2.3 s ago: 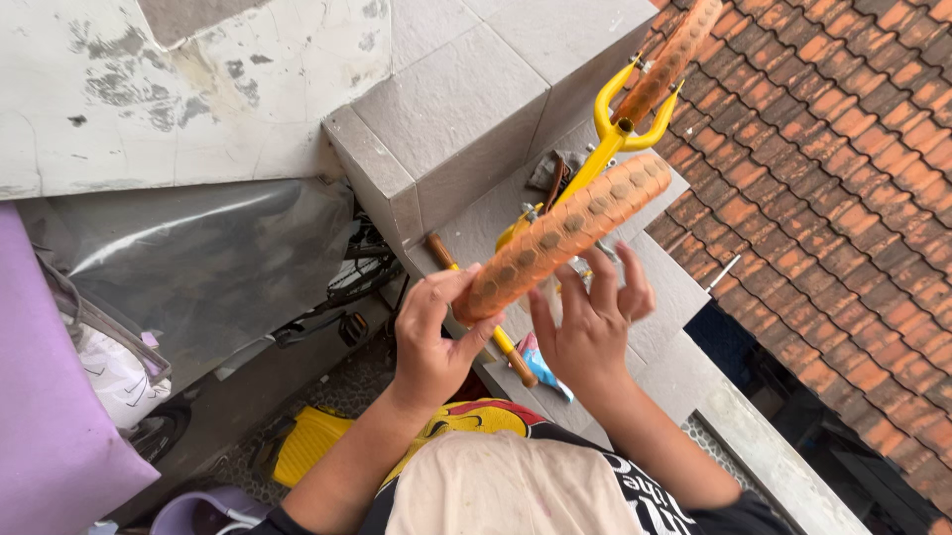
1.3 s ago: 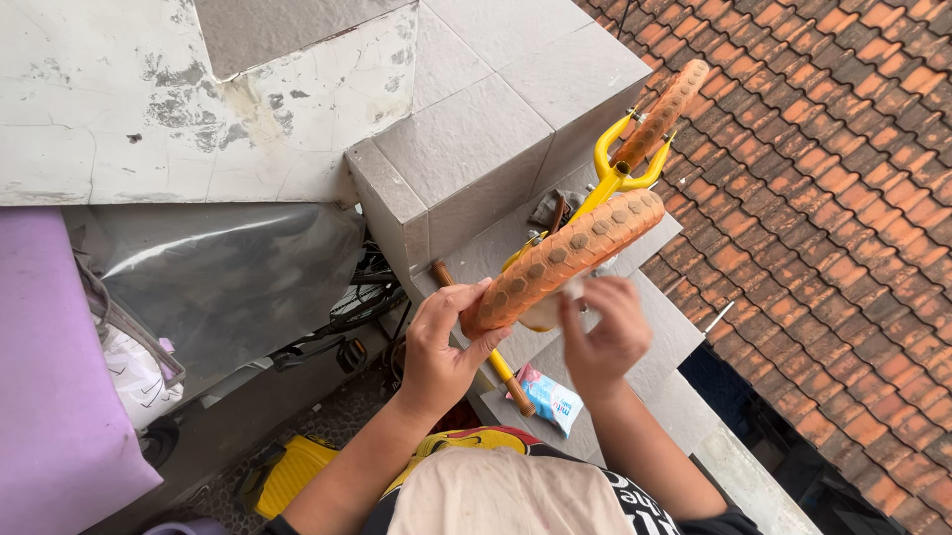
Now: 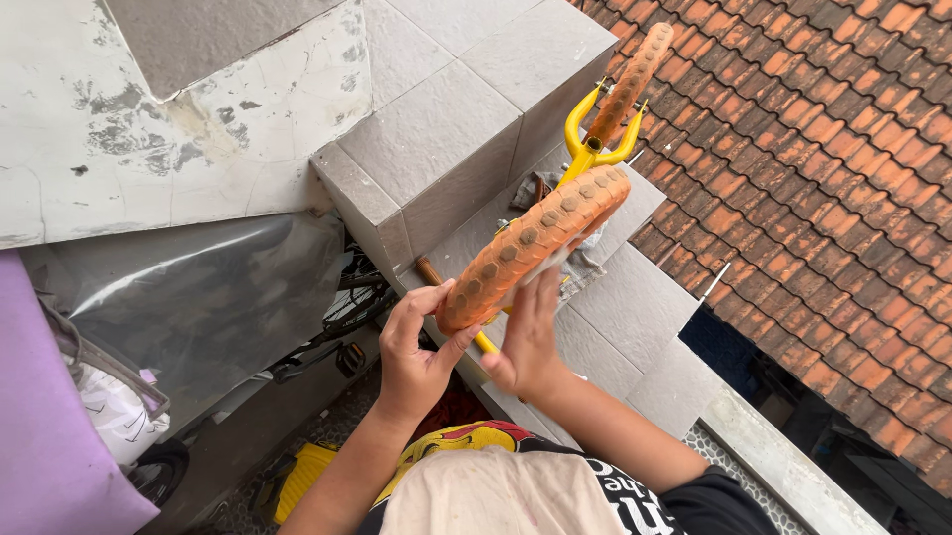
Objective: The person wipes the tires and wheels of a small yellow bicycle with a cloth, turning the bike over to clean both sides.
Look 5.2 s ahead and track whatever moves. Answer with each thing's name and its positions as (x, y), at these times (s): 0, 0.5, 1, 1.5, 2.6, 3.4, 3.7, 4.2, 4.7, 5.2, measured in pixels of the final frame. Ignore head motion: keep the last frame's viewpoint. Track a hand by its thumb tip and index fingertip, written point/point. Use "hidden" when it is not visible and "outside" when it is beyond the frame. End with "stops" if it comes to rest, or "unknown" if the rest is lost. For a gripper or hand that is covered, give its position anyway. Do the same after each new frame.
small white wipe cloth: (547, 266) (548, 277) (549, 286) hidden (590, 251) (511, 316) (518, 307) (565, 288) (548, 271) (564, 292)
left hand: (478, 325)/(449, 285) (475, 328)/(445, 288) (474, 329)/(445, 288) (477, 332)/(450, 291) (477, 334)/(449, 296) (466, 337)/(435, 302) (468, 337)/(438, 305) (472, 333)/(446, 302) stops
right hand: (485, 358)/(523, 261) (497, 324)/(530, 273) (549, 287)/(551, 278) (556, 267)/(560, 263) (593, 248)/(595, 241) (511, 307)/(513, 304) (513, 295)/(527, 299) (550, 268)/(550, 272) (555, 269)/(556, 251) (538, 276)/(542, 266)

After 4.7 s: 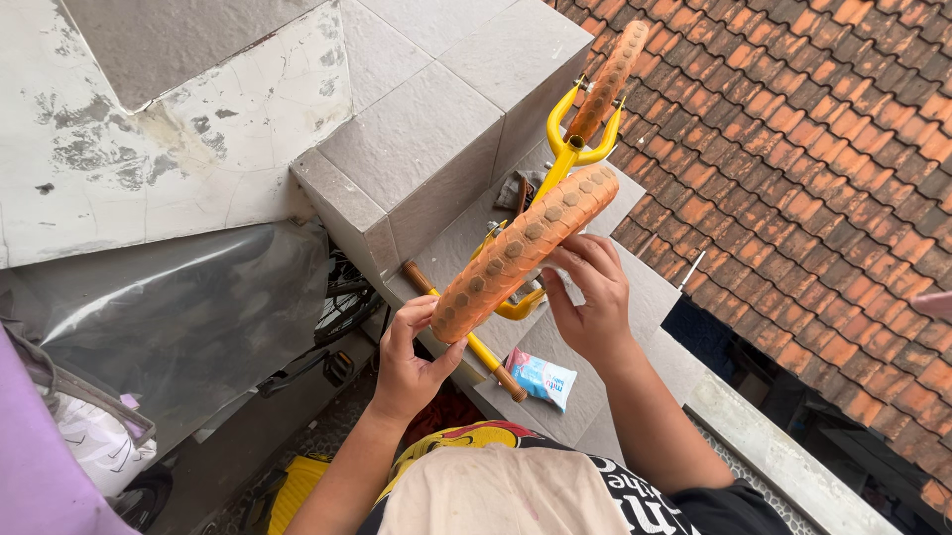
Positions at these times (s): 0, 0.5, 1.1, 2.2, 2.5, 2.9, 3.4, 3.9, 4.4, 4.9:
small white wipe cloth: (538, 275) (556, 295) (545, 269) (532, 303) (542, 288) (555, 268) (527, 278) (513, 286) (509, 286) (533, 281)
left hand: (463, 340)/(438, 308) (462, 339)/(439, 309) (462, 339)/(434, 312) (465, 338)/(435, 312) (460, 335)/(435, 310) (461, 337)/(437, 309) (465, 338)/(442, 312) (463, 334)/(440, 303) (469, 337)/(428, 296) (481, 325)/(443, 295)
right hand: (545, 272)/(546, 255) (529, 280)/(533, 270) (513, 331)/(521, 286) (521, 318)/(510, 311) (483, 326)/(477, 324) (563, 271)/(561, 253) (530, 279)/(532, 266) (512, 283)/(517, 277) (514, 287)/(515, 277) (526, 282)/(531, 279)

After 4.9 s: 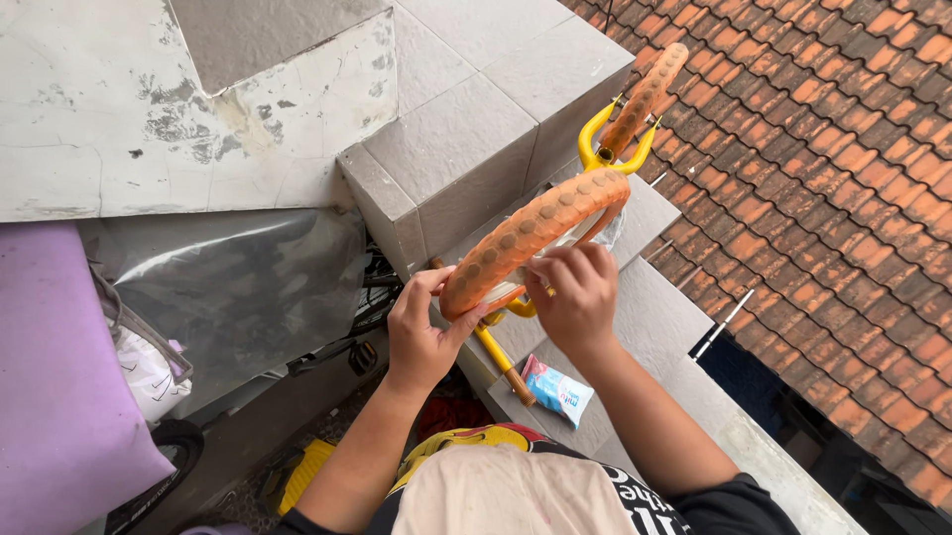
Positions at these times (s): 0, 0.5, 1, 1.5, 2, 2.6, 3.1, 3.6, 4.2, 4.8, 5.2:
small white wipe cloth: (538, 267) (545, 276) (543, 283) (543, 267) (542, 266) (539, 272) (548, 270) (580, 249) (581, 247) (601, 239) (597, 246)
left hand: (484, 304)/(450, 271) (485, 304)/(451, 270) (485, 306)/(451, 272) (486, 305)/(453, 272) (488, 306)/(453, 273) (489, 314)/(452, 280) (489, 316)/(453, 285) (489, 314)/(454, 285) (488, 318)/(450, 286) (489, 323)/(453, 291) (489, 324)/(454, 295)
right hand: (532, 269)/(536, 264) (525, 261)/(540, 265) (527, 265)/(539, 269) (531, 276)/(541, 274) (539, 299)/(537, 277) (543, 269)/(549, 268) (545, 270)/(554, 274) (572, 246)/(583, 248) (575, 246)/(590, 253) (599, 233)/(613, 239) (593, 242)/(603, 244)

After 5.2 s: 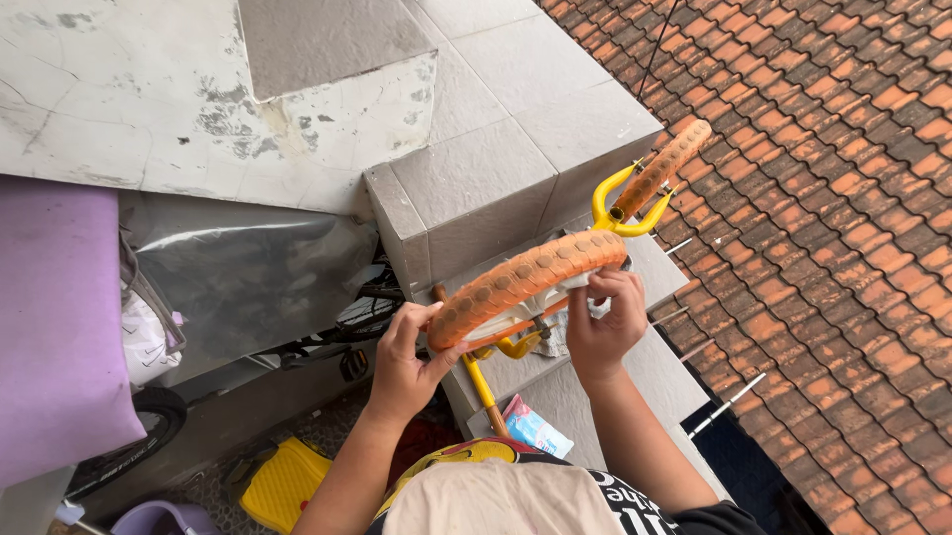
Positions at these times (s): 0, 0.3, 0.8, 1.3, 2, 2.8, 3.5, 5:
small yellow bicycle with orange tires: (533, 278) (530, 276) (520, 277) (504, 279) (500, 277) (503, 282) (503, 276) (513, 273)
small white wipe cloth: (585, 287) (586, 279) (569, 280) (555, 294) (535, 314) (531, 306) (528, 299) (536, 310)
left hand: (469, 341)/(441, 308) (465, 339)/(437, 306) (462, 338)/(434, 302) (459, 336)/(430, 296) stops
right hand: (582, 282)/(591, 286) (593, 276)/(600, 280) (559, 286)/(561, 282) (536, 304)/(538, 296) (522, 308)/(523, 304) (522, 308)/(523, 298) (537, 298)/(531, 292) (520, 297)/(532, 290)

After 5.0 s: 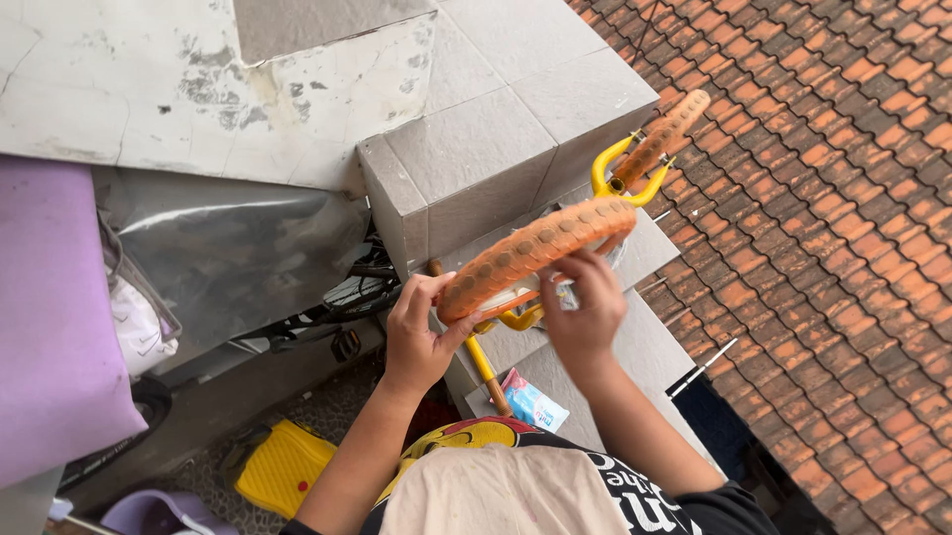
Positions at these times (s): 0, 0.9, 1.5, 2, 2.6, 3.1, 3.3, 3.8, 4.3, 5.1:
small white wipe cloth: (562, 285) (556, 286) (551, 287) (551, 267) (541, 286) (555, 278) (560, 275) (572, 268) (591, 272) (541, 286)
right hand: (545, 273)/(559, 265) (530, 290)/(581, 240) (540, 277)/(546, 272) (545, 280)/(545, 265) (533, 287)/(539, 282) (493, 321)/(483, 295) (517, 309)/(511, 298) (565, 266)/(578, 257) (585, 262)/(592, 256) (552, 287)/(555, 278)

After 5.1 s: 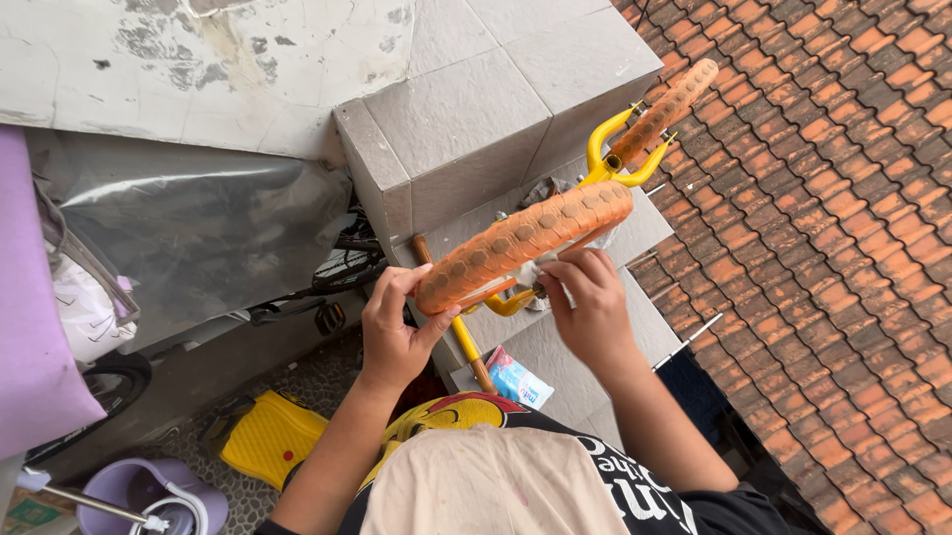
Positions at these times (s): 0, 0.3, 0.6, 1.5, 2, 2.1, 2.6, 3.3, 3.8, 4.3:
small white wipe cloth: (531, 275) (563, 257) (579, 252) (602, 251) hidden hidden hidden (582, 259) (627, 232) (620, 227)
right hand: (542, 277)/(546, 268) (570, 253)/(577, 239) (576, 247)/(578, 242) (593, 231)/(600, 236) (588, 230)/(596, 234) (595, 234)/(602, 241) (588, 234)/(597, 241) (565, 236)/(583, 246) (624, 220)/(641, 232) (588, 235)/(612, 229)

